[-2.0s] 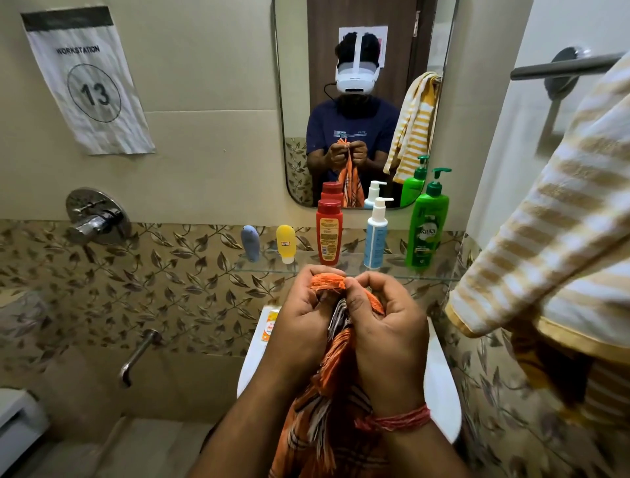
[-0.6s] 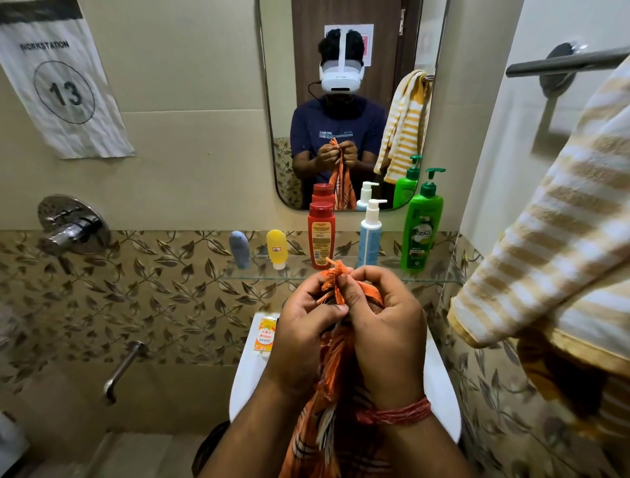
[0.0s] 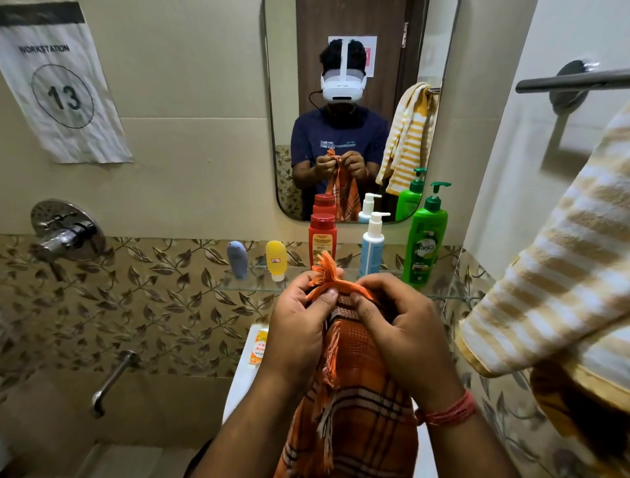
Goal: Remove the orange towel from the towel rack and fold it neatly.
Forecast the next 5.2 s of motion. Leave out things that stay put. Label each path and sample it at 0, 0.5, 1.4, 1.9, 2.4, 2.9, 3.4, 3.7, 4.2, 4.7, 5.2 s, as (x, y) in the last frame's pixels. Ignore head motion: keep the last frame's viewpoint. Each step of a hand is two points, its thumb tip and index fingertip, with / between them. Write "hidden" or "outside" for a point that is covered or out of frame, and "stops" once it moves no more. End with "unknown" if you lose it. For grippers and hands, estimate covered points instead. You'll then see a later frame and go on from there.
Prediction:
orange plaid towel: (352, 394) (348, 375) (318, 365) (313, 369) (297, 374) (299, 374) (300, 370) (289, 376) (289, 365) (284, 354) (275, 352)
left hand: (330, 289)/(342, 270) (331, 274)/(344, 263) (322, 260)/(331, 259) (314, 255)/(322, 253) (311, 240)/(319, 241) (312, 252)/(325, 244) (310, 244)/(321, 241) (305, 243)/(316, 239) (267, 218)/(273, 215) (246, 199)/(252, 197) (225, 189)/(232, 186)
right hand: (355, 295)/(350, 287) (348, 271)/(347, 286) (330, 283)/(330, 295) (318, 282)/(328, 298) (310, 307)/(307, 301) (339, 277)/(329, 290) (339, 276)/(328, 294) (304, 309)/(304, 320) (321, 336)/(313, 346) (328, 310)/(306, 309) (315, 314)/(300, 316)

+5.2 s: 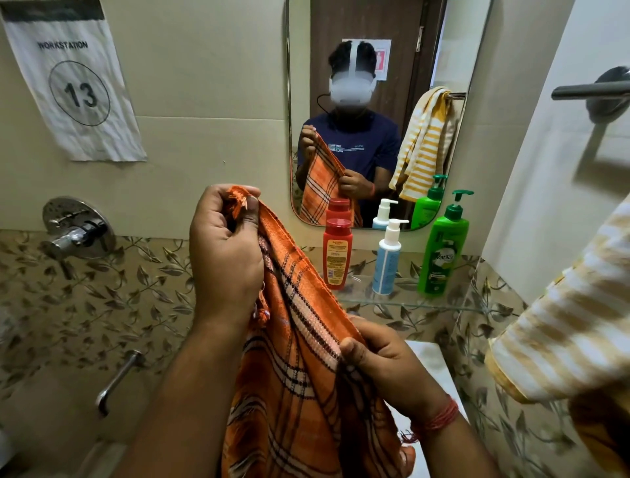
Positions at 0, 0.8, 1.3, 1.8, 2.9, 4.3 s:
orange plaid towel: (298, 370) (298, 367) (297, 376) (286, 374) (279, 380) (339, 413)
left hand: (249, 194)/(257, 191) (215, 172)/(217, 166) (212, 175)/(212, 170) (222, 179)/(223, 173) (227, 180)/(229, 174) (345, 305)/(343, 297)
right hand: (340, 329)/(321, 329) (354, 343)/(347, 353) (356, 328)/(337, 329) (332, 326)/(318, 331) (303, 356)/(310, 378) (334, 315)/(327, 321)

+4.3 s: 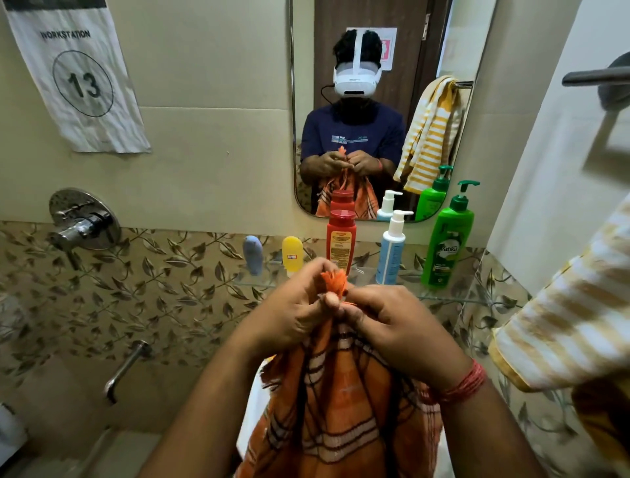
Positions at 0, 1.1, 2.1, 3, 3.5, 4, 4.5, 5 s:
orange plaid towel: (343, 399) (330, 386) (293, 385) (299, 387) (326, 400) (336, 395) (339, 384) (343, 381)
left hand: (349, 293)/(347, 286) (247, 229)/(252, 238) (194, 246)/(198, 244) (197, 247)/(200, 245) (277, 223)/(277, 228) (342, 237)/(357, 222) (346, 277)/(347, 277) (342, 265)/(342, 242)
right hand: (337, 303)/(330, 310) (402, 349)/(395, 365) (407, 356)/(395, 359) (419, 356)/(422, 359) (428, 346)/(413, 322) (339, 298)/(338, 295) (354, 296)/(352, 291) (360, 297)/(357, 294)

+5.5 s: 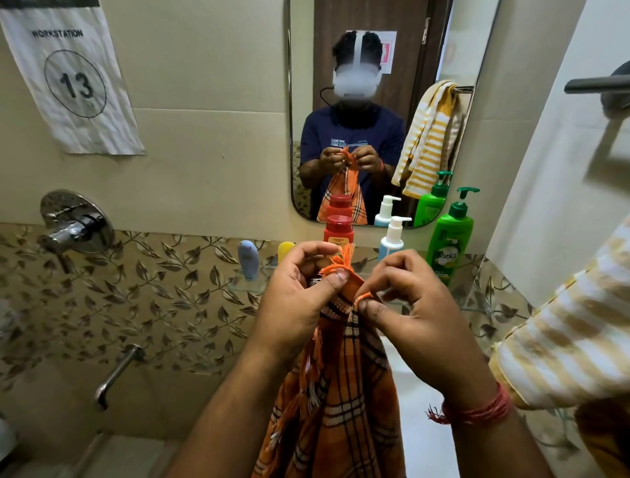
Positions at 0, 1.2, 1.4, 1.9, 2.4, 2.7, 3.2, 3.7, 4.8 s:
orange plaid towel: (337, 394) (339, 397) (342, 403) (339, 406) (336, 412) (336, 413) (337, 412) (323, 394) (285, 462)
left hand: (344, 274)/(338, 250) (343, 282)/(349, 257) (334, 287)/(343, 257) (341, 289)/(353, 270) (352, 281)/(356, 285) (348, 291)/(352, 290) (338, 281)/(345, 282) (289, 251)/(294, 251) (188, 263)/(189, 266)
right hand: (361, 301)/(359, 300) (344, 281)/(363, 289) (342, 297)/(355, 297) (347, 292)/(356, 295) (353, 287)/(350, 295) (355, 283)/(352, 294) (351, 288)/(361, 274) (347, 336)/(352, 342) outside

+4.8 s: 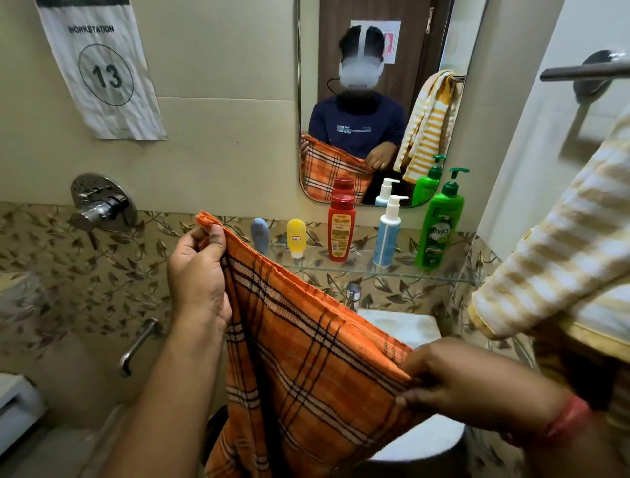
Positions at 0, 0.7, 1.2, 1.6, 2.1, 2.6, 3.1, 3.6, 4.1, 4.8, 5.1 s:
orange plaid towel: (300, 370) (315, 381) (308, 375) (304, 355) (298, 350) (302, 349) (294, 346) (296, 336) (289, 335) (317, 327) (329, 327)
left hand: (219, 223)/(220, 225) (235, 235)/(237, 233) (232, 234)/(235, 233) (233, 225)/(236, 224) (242, 218)/(245, 219) (254, 224)/(255, 220) (266, 214)/(266, 212) (271, 212)/(271, 210) (254, 209)/(256, 207) (210, 210)/(212, 210) (223, 219)/(227, 219)
right hand: (399, 399)/(408, 404) (424, 392)/(425, 404) (388, 383)/(402, 392) (392, 356)/(401, 381) (375, 394)/(361, 388) (379, 380)/(366, 390) (366, 377)/(335, 384) (342, 370)/(319, 367) (348, 357)/(341, 359) (414, 300)/(425, 291) (441, 261)/(443, 255)

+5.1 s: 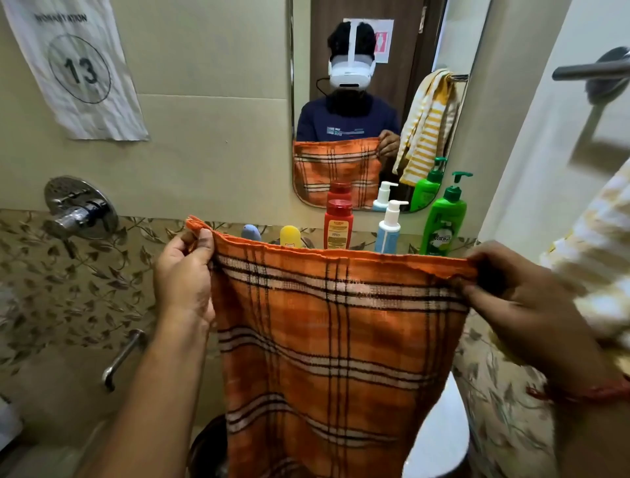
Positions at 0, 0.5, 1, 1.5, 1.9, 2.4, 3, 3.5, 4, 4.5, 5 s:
orange plaid towel: (330, 355) (349, 363) (347, 386) (343, 387) (356, 385) (358, 389) (346, 385) (336, 380) (335, 373) (325, 350) (350, 342)
left hand: (209, 230)/(214, 231) (197, 235)/(203, 236) (197, 239)/(200, 244) (196, 235)/(198, 242) (220, 233)/(215, 230) (232, 275)/(254, 272) (334, 257)/(348, 260) (335, 263)/(354, 254) (341, 266)/(357, 261) (308, 249)/(320, 250) (310, 232)/(322, 232)
right hand: (455, 280)/(459, 275) (489, 276)/(491, 265) (488, 261)/(499, 257) (504, 261)/(507, 242) (516, 264)/(519, 269) (516, 281)/(484, 266) (381, 276)/(386, 268) (343, 276)/(359, 236) (341, 266)/(358, 225) (359, 320)/(359, 304) (380, 343)/(404, 332)

